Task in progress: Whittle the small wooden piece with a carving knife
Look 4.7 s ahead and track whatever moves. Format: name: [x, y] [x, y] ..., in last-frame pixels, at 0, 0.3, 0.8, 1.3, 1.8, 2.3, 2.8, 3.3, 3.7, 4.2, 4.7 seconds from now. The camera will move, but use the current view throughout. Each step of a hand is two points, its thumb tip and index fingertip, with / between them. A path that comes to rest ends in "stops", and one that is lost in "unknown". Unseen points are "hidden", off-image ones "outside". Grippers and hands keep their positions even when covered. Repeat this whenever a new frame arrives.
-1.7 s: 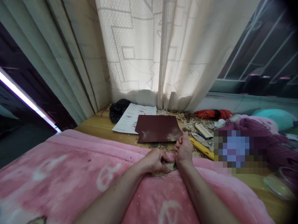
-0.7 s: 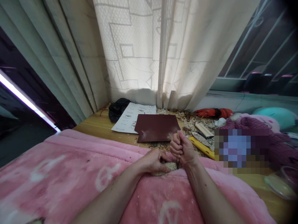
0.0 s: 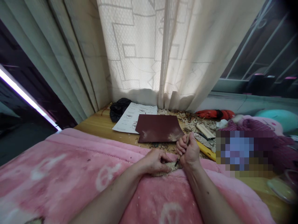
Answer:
wooden-handled carving knife: [183, 149] [184, 150] [184, 150] [183, 150] [183, 150] [184, 150] [184, 150] [185, 151] [183, 153] [189, 154] [189, 154]
right hand: [194, 132]/[187, 142] [196, 132]/[188, 142] [196, 133]/[187, 143] [195, 134]/[186, 143] [195, 134]/[186, 143] [194, 134]/[186, 142] [195, 135]/[187, 143] [197, 136]/[186, 142] [194, 137]/[185, 144] [201, 139]/[192, 147] [203, 140]/[193, 149]

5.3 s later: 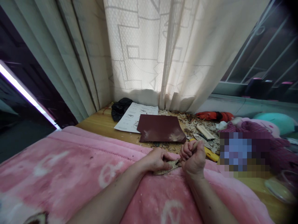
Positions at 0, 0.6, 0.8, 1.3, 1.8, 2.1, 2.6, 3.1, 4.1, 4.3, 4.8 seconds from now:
wooden-handled carving knife: [189, 155] [189, 155] [188, 155] [182, 156] [182, 155] [182, 154] [181, 153] [181, 151] [180, 149] stops
left hand: [170, 169]/[175, 166] [171, 168]/[175, 166] [170, 168]/[174, 166] [170, 168]/[174, 167] [171, 170]/[172, 168] [171, 169]/[171, 169] [172, 170]/[173, 167] [171, 170]/[173, 168] [171, 170]/[168, 168] stops
right hand: [202, 140]/[193, 150] [203, 140]/[193, 150] [202, 140]/[192, 150] [193, 142]/[184, 150] [192, 141]/[184, 149] [193, 139]/[185, 147] [192, 137]/[185, 145] [188, 134]/[182, 145] [187, 131]/[182, 142] [189, 132]/[184, 142] [184, 130]/[181, 142]

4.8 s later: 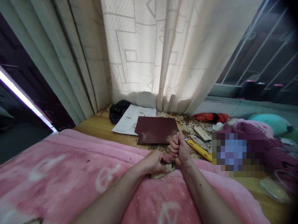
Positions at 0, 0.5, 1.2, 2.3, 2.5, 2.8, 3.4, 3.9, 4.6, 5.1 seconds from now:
left hand: [169, 172]/[166, 171] [170, 173]/[171, 171] [169, 173]/[165, 171] [170, 173]/[170, 172] [170, 173]/[170, 172] [169, 172]/[170, 171] [168, 171]/[168, 171] [169, 171]/[171, 169] [167, 171]/[168, 171] [168, 171]/[174, 165]
right hand: [181, 132]/[178, 144] [187, 134]/[181, 144] [183, 133]/[180, 144] [188, 132]/[184, 144] [189, 133]/[185, 144] [190, 133]/[185, 144] [190, 134]/[184, 144] [190, 133]/[184, 144] [185, 133]/[181, 144] [190, 133]/[186, 143]

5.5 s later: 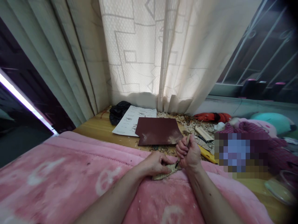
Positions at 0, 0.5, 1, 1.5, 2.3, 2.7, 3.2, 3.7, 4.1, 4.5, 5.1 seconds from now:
left hand: [170, 172]/[176, 167] [170, 172]/[173, 170] [169, 172]/[174, 169] [172, 168]/[178, 165] [171, 171]/[178, 165] [171, 170]/[177, 163] [170, 169]/[177, 161] [170, 170]/[176, 163] [170, 171]/[175, 170] stops
right hand: [193, 134]/[187, 145] [193, 135]/[187, 145] [194, 135]/[187, 145] [196, 134]/[190, 144] [193, 134]/[187, 145] [194, 135]/[189, 145] [197, 136]/[190, 145] [198, 136]/[189, 145] [196, 137]/[187, 145] stops

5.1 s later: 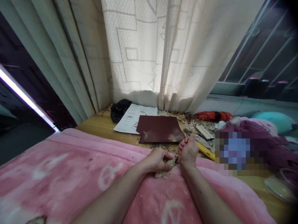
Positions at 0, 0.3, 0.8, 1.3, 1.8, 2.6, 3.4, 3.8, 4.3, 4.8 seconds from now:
left hand: [170, 169]/[175, 166] [167, 174]/[179, 163] [167, 173]/[177, 166] [167, 174]/[177, 168] [166, 174]/[175, 169] [166, 174]/[176, 169] [167, 174]/[177, 169] [168, 175]/[179, 166] [168, 174]/[179, 163] [168, 171]/[178, 161]
right hand: [196, 135]/[187, 143] [195, 135]/[188, 142] [191, 133]/[185, 142] [190, 133]/[184, 142] [193, 135]/[187, 143] [187, 132]/[182, 142] [187, 133]/[182, 143] [191, 133]/[185, 143] [195, 132]/[190, 142] [192, 130]/[188, 141]

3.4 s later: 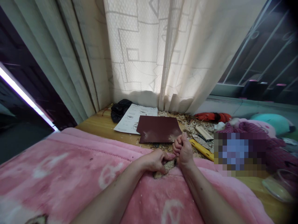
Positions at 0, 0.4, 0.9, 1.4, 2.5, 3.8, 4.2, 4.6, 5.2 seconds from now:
small carved wooden piece: [167, 168] [166, 168] [167, 166] [167, 166] [165, 162] [166, 159] [168, 159] [173, 160] [176, 168]
wooden-handled carving knife: [179, 149] [182, 148] [187, 146] [186, 146] [177, 146] [174, 140] [178, 144] [177, 145] [177, 152]
left hand: [167, 174]/[177, 169] [168, 175]/[178, 166] [168, 174]/[178, 163] [168, 171]/[178, 162] [169, 164]/[174, 154] [170, 164]/[174, 146] [172, 164]/[168, 138] [173, 161]/[169, 142] [171, 167]/[171, 157]
right hand: [187, 133]/[182, 143] [191, 133]/[185, 143] [195, 132]/[190, 143] [192, 131]/[187, 141] [174, 157]/[175, 154] [173, 144]/[172, 141] [170, 151]/[169, 148] [173, 158]/[171, 153] [177, 162]/[173, 160]

